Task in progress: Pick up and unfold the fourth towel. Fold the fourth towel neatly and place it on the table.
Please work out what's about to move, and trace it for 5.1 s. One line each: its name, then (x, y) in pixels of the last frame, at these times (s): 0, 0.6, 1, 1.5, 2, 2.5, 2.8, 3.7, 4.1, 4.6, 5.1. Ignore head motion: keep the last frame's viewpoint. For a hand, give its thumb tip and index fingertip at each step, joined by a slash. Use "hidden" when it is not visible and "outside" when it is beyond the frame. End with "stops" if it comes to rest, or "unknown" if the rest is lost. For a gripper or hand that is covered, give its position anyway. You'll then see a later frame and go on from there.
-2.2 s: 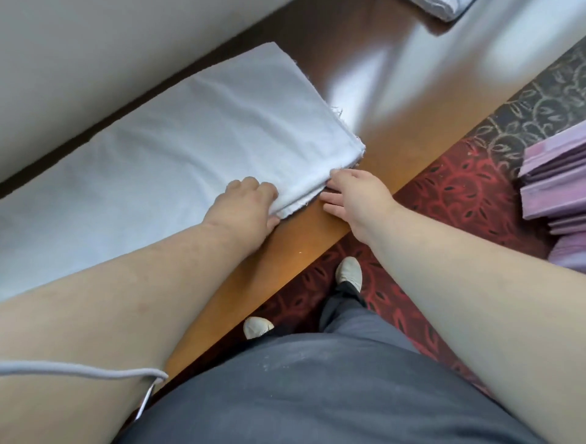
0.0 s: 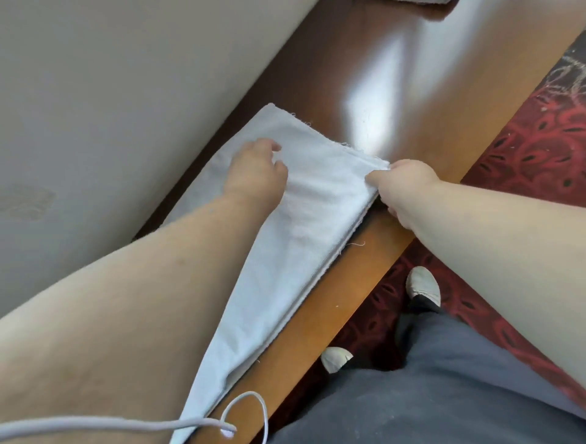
white terry towel: (261, 261) (247, 259) (240, 257) (232, 256) (230, 253) (237, 249) (236, 243) (263, 246) (279, 240) (286, 225) (221, 234)
left hand: (276, 158)/(276, 145) (274, 117)/(277, 112) (280, 104)/(288, 92) (283, 127)/(272, 109) (271, 121)/(274, 120) (278, 137)/(264, 121) (290, 120)/(282, 101) (310, 134)/(302, 110) (316, 127)/(293, 100) (314, 102)/(292, 76) (301, 204)/(282, 182)
right hand: (371, 177)/(374, 176) (388, 180)/(376, 162) (390, 173)/(374, 152) (387, 171)/(381, 145) (388, 174)/(383, 148) (388, 174)/(383, 148) (389, 173)/(382, 144) (397, 167)/(387, 151) (393, 170)/(389, 144) (385, 166)/(390, 143) (386, 170)/(392, 144)

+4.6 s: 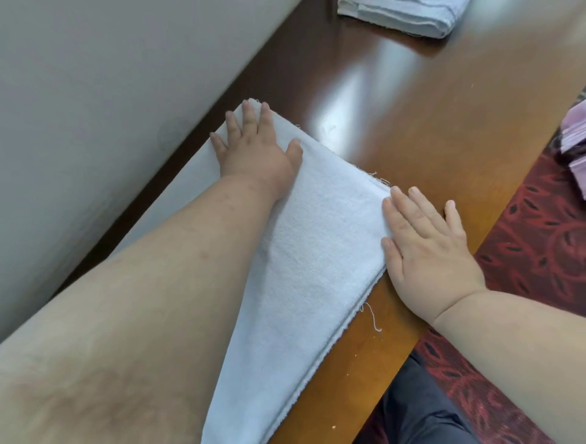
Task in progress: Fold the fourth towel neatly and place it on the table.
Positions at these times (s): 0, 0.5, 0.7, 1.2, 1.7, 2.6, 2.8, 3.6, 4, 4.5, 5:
white terry towel: (261, 307) (168, 331) (183, 336) (186, 361) (103, 434) (139, 382) (144, 383) (158, 357) (173, 343) (186, 340) (164, 361)
left hand: (291, 142)/(261, 106) (282, 285)/(255, 251) (250, 355)/(214, 322) (228, 424)/(177, 399) outside outside outside outside outside outside outside/(46, 422)
right hand: (389, 235)/(390, 201) (389, 240)/(391, 202) (386, 239)/(386, 201) (330, 286)/(292, 251) (163, 427)/(152, 361) (165, 424)/(144, 375) (169, 421)/(147, 375) (163, 420)/(142, 375) (161, 420)/(139, 374) (167, 423)/(144, 377) (165, 427)/(146, 378)

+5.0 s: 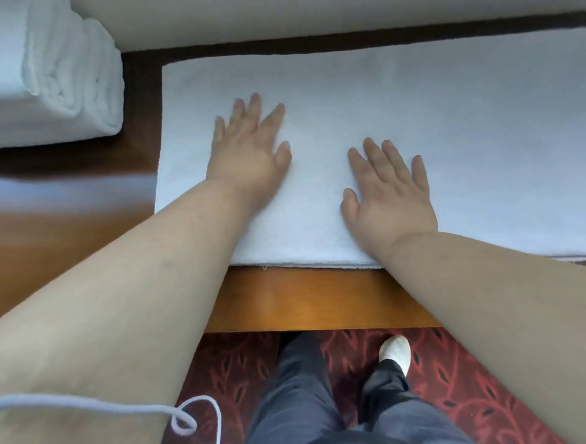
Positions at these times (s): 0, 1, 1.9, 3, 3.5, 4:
white terry towel: (394, 148) (419, 132) (481, 181) hidden hidden hidden
left hand: (278, 143)/(273, 106) (475, 171)/(502, 124) outside unknown
right hand: (353, 187)/(357, 148) outside outside unknown

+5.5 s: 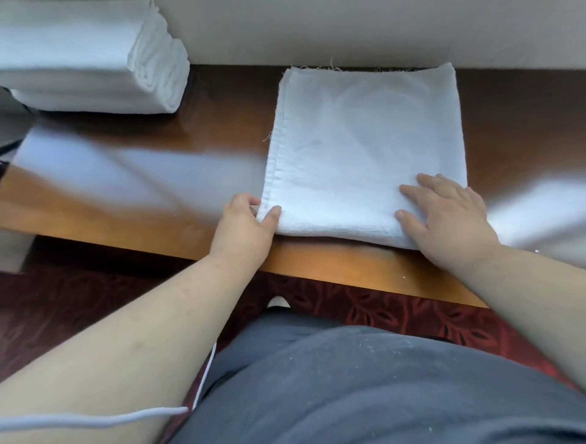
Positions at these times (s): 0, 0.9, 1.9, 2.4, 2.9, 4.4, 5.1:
white terry towel: (366, 154) (362, 161) (366, 163) (353, 147) (358, 150) (358, 162) (367, 157)
left hand: (275, 207)/(260, 204) (262, 192)/(260, 210) (298, 96)/(282, 112) (287, 72)/(273, 84) (298, 121)/(275, 130) (277, 195)/(256, 178) (324, 244)/(323, 202)
right hand: (401, 210)/(404, 188) (435, 191)/(449, 172) (443, 205)/(449, 186) (430, 191)/(439, 176) (440, 199)/(447, 180) (445, 157)/(466, 133) (427, 99)/(440, 60)

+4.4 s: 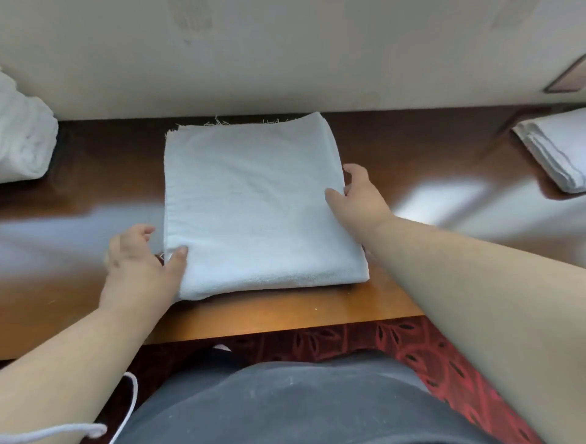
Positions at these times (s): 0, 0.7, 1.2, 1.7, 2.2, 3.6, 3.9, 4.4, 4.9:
white terry towel: (258, 203) (266, 197) (266, 196) (263, 200) (265, 203) (270, 187) (268, 184) (271, 185) (274, 185)
left hand: (182, 248)/(156, 234) (239, 290)/(233, 246) (272, 269)/(274, 232) (227, 201)/(217, 179) (179, 306)/(189, 283) (199, 170)/(168, 175) (197, 177)/(154, 149) (206, 171)/(184, 136) (276, 192)/(278, 164)
right hand: (331, 189)/(345, 166) (309, 140)/(312, 108) (278, 263)/(283, 221) (327, 283)/(334, 233) (366, 283)/(350, 258) (351, 144)/(355, 152) (355, 148)/(356, 154) (341, 143)/(354, 135) (283, 186)/(294, 155)

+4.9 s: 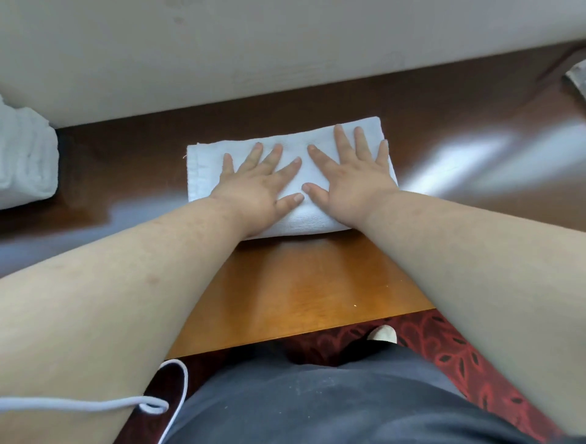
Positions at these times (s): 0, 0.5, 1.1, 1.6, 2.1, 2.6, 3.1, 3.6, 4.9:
white terry towel: (295, 181) (290, 176) (286, 182) (301, 212) (305, 187) (157, 218) outside outside outside
left hand: (299, 191)/(296, 156) (267, 168)/(258, 133) (230, 174)/(206, 146) (232, 215)/(229, 224) (173, 164)/(188, 190) outside outside outside outside
right hand: (305, 182)/(313, 143) (304, 176)/(328, 129) (339, 170)/(369, 143) (375, 193)/(371, 197) (429, 131)/(417, 125) (314, 78)/(303, 101) (44, 173)/(55, 200) outside outside

